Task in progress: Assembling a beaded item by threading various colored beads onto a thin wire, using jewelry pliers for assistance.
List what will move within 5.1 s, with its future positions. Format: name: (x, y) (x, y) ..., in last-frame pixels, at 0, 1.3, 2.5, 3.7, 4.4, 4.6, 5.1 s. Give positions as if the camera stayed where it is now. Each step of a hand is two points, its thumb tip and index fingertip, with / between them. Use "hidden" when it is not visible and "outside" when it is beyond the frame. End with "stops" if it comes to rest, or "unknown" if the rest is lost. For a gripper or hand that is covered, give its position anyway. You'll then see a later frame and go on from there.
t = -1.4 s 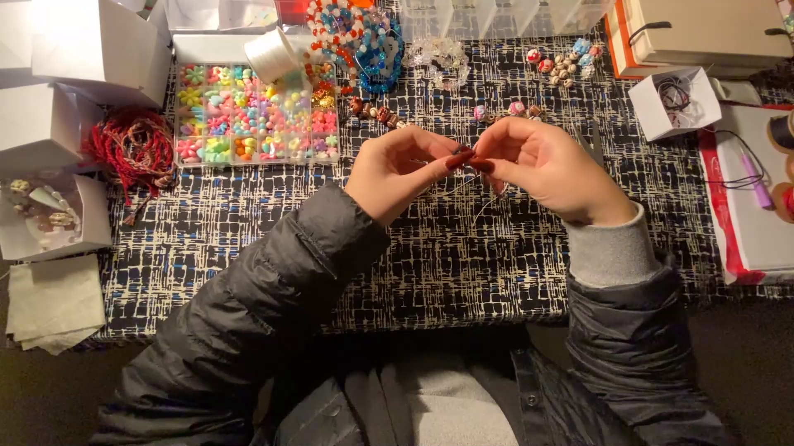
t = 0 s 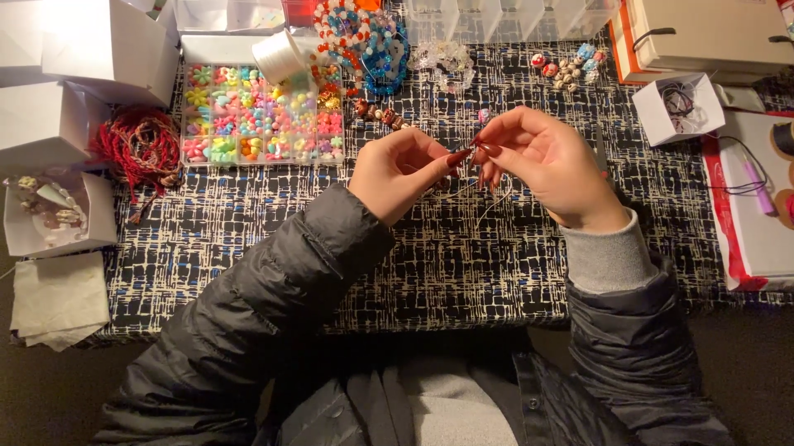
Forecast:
thin beading cord with beads: (474, 176) (468, 177) (465, 180) (448, 186) (408, 173) (418, 170) (436, 156)
left hand: (456, 160)/(445, 160) (457, 158)/(450, 157) (445, 143)/(443, 135) (433, 136)/(430, 131) (376, 93)/(385, 102) (386, 99)/(392, 106) (407, 110)/(409, 111)
right hand: (491, 152)/(482, 141) (488, 149)/(478, 138) (490, 141)/(489, 122) (529, 112)/(530, 99) (432, 183)/(437, 177) (454, 165)/(453, 156) (480, 138)/(477, 130)

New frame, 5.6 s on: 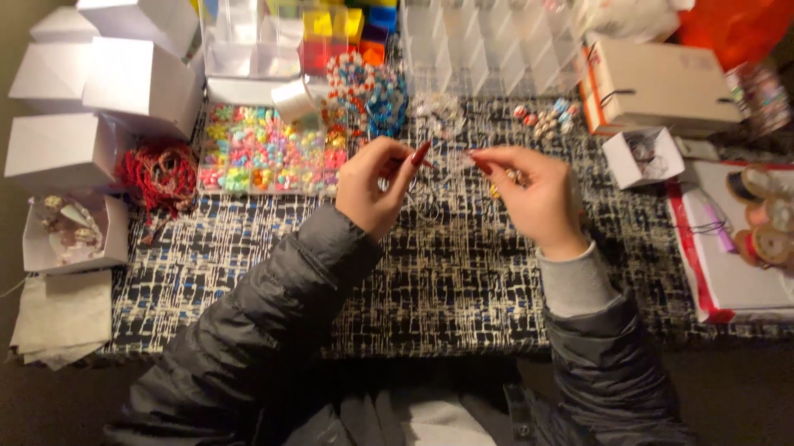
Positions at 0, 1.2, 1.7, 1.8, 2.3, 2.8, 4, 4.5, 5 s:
thin beading cord with beads: (444, 167) (460, 167) (463, 165) (463, 166) (463, 167) (462, 165) (460, 178) (471, 167) (464, 171)
left hand: (411, 157)/(416, 158) (431, 173)/(429, 175) (431, 173)/(430, 175) (432, 172)/(430, 177) (436, 176)/(433, 182) (433, 176)/(432, 180) (444, 182)/(441, 180) (471, 180)/(469, 164) (465, 176)/(466, 162)
right hand: (487, 164)/(477, 157) (522, 145)/(518, 139) (533, 141)/(527, 132) (532, 140)/(529, 131) (526, 143)/(528, 136) (522, 142)/(523, 136) (483, 166)/(484, 157) (466, 176)/(467, 167) (472, 177)/(473, 175)

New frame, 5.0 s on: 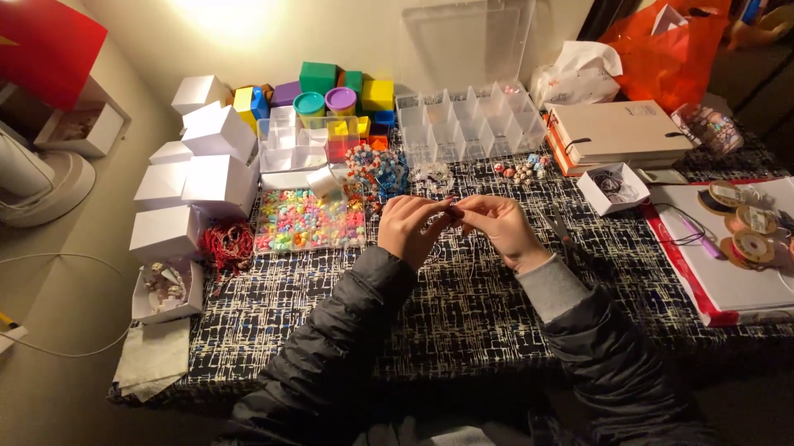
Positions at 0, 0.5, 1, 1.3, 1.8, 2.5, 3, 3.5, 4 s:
thin beading cord with beads: (450, 211) (453, 209) (456, 207) (458, 200) (455, 193) (459, 203) (452, 206) (467, 206) (460, 206)
right hand: (458, 215)/(458, 213) (480, 193)/(480, 192) (513, 170)/(511, 173) (538, 163)/(536, 163) (562, 159)/(558, 158) (481, 193)/(482, 191) (465, 204)/(468, 208) (507, 177)/(507, 179) (543, 184)/(554, 180)

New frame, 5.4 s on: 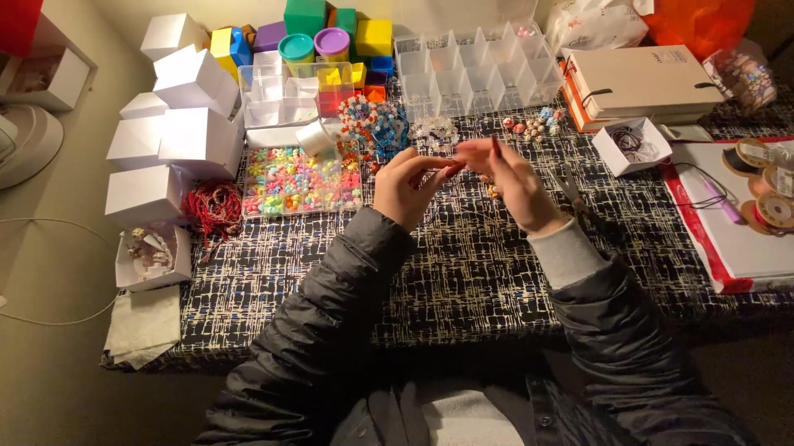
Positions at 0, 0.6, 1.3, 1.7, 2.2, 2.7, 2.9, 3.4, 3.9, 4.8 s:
thin beading cord with beads: (457, 167) (484, 155) (459, 175) (475, 143) (463, 156) (474, 142) (474, 148) (485, 159) (491, 157) (509, 158)
left hand: (453, 169)/(450, 164) (453, 172)/(452, 167) (433, 155)/(432, 149) (444, 162)/(443, 158) (435, 156)/(434, 152) (442, 161)/(441, 156) (444, 166)/(441, 162) (449, 177)/(449, 173) (443, 186)/(448, 162) (445, 204)/(451, 178)
right hand: (489, 149)/(455, 149) (544, 119)/(513, 125) (483, 196)/(478, 223) (533, 137)/(515, 103) (496, 166)/(508, 184) (546, 131)/(537, 168) (503, 147)/(503, 163) (549, 118)/(537, 142) (579, 110)/(561, 128) (604, 106)/(593, 115)

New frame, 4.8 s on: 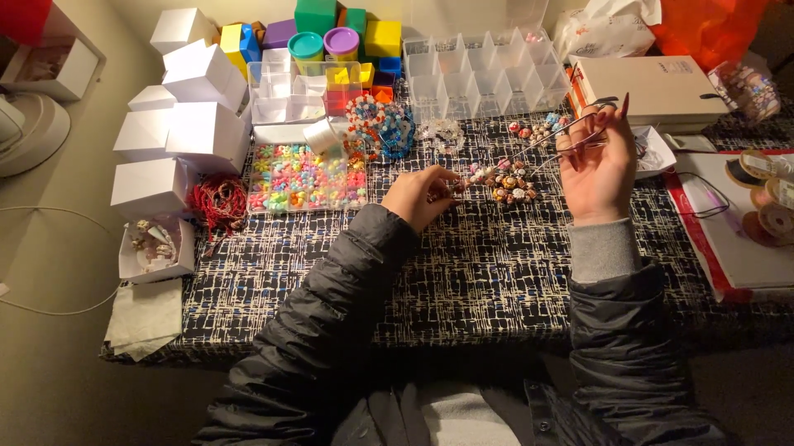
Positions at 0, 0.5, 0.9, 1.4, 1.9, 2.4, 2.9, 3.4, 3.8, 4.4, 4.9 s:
thin beading cord with beads: (515, 161) (516, 165) (521, 178) (512, 175) (457, 184) (481, 189) (518, 183) (553, 178) (505, 194) (511, 169) (478, 180)
left hand: (450, 205)/(456, 180) (445, 202)/(450, 176) (456, 218)/(463, 171) (461, 197)/(460, 195) (401, 175)/(407, 173) (456, 198)/(464, 197) (434, 177)/(440, 171) (421, 170)/(425, 159) (489, 214)/(487, 164) (473, 204)/(477, 211) (474, 220)/(458, 148)
right hand: (612, 112)/(601, 120) (609, 115)/(592, 137) (571, 134)/(558, 157) (576, 128)/(565, 157) (495, 172)/(495, 196) (498, 172)/(494, 190) (564, 125)/(551, 131) (592, 116)/(579, 115) (541, 138)/(519, 117) (574, 117)/(562, 118) (541, 139)/(519, 152)

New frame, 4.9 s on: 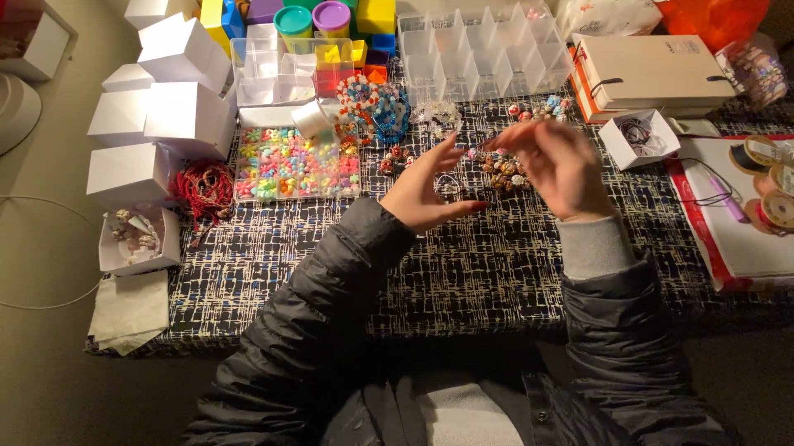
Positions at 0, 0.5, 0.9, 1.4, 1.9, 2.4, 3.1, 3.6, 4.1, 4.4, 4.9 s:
thin beading cord with beads: (478, 167) (471, 180) (492, 185) (480, 181) (473, 197) (496, 150) (472, 164) (480, 154) (479, 175) (482, 175) (485, 145)
left hand: (473, 209)/(456, 134) (469, 185)/(464, 171) (477, 199)/(477, 196) (478, 178)/(468, 135) (476, 194)/(476, 193) (449, 157)/(451, 154) (464, 167)/(462, 168) (459, 163)/(457, 164) (476, 185)/(477, 173) (476, 184)/(473, 184) (450, 158)/(447, 155)
right hand: (545, 124)/(521, 138) (487, 159)/(461, 165) (521, 133)/(500, 158) (516, 138)/(495, 162) (480, 173)/(472, 197) (558, 108)/(543, 132) (488, 169)/(477, 183) (508, 138)/(505, 148) (490, 166)/(493, 172) (491, 167)/(495, 170) (523, 130)/(516, 151)

